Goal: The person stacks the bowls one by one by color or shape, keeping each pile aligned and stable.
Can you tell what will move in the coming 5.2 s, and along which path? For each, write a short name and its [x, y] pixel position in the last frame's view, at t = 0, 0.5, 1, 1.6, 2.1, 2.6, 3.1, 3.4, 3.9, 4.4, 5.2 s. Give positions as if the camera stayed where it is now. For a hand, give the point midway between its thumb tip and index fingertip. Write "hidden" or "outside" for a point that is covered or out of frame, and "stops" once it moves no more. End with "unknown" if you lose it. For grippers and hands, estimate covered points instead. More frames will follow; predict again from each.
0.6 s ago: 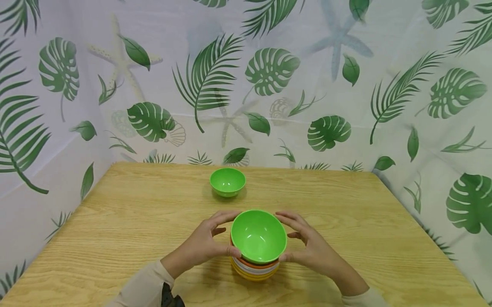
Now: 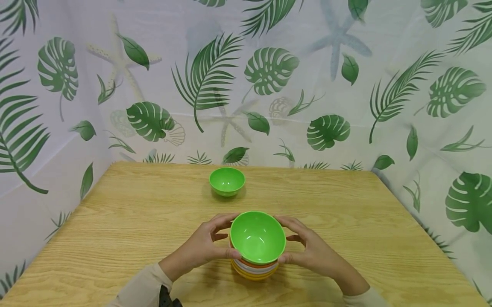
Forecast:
green plastic bowl: [227, 182] [227, 182] [227, 182] [227, 182] [227, 182] [226, 181] [228, 182] [234, 183] [247, 189] [257, 191] [263, 183]
left hand: [251, 225] [249, 222] [248, 221] [237, 180] [221, 170] [223, 177] [224, 180] [230, 180] [241, 184] [249, 183] [254, 177]
right hand: [280, 229] [281, 222] [282, 217] [291, 205] [293, 187] [288, 189] [285, 192] [285, 190] [283, 189] [276, 192] [282, 185]

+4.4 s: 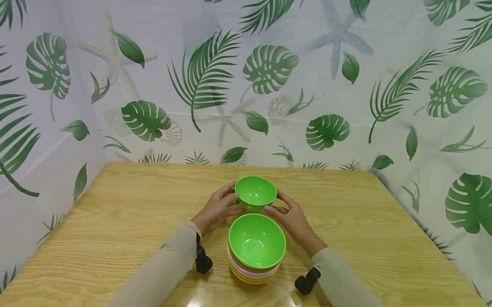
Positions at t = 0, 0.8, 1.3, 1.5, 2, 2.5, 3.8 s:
green plastic bowl: [256, 193] [263, 185] [264, 188] [266, 193] [265, 212] [262, 227] [258, 237]
left hand: [247, 184] [253, 178] [257, 179] [256, 184] [256, 200] [254, 214] [250, 222]
right hand: [275, 193] [281, 186] [283, 188] [285, 192] [284, 207] [282, 221] [278, 230]

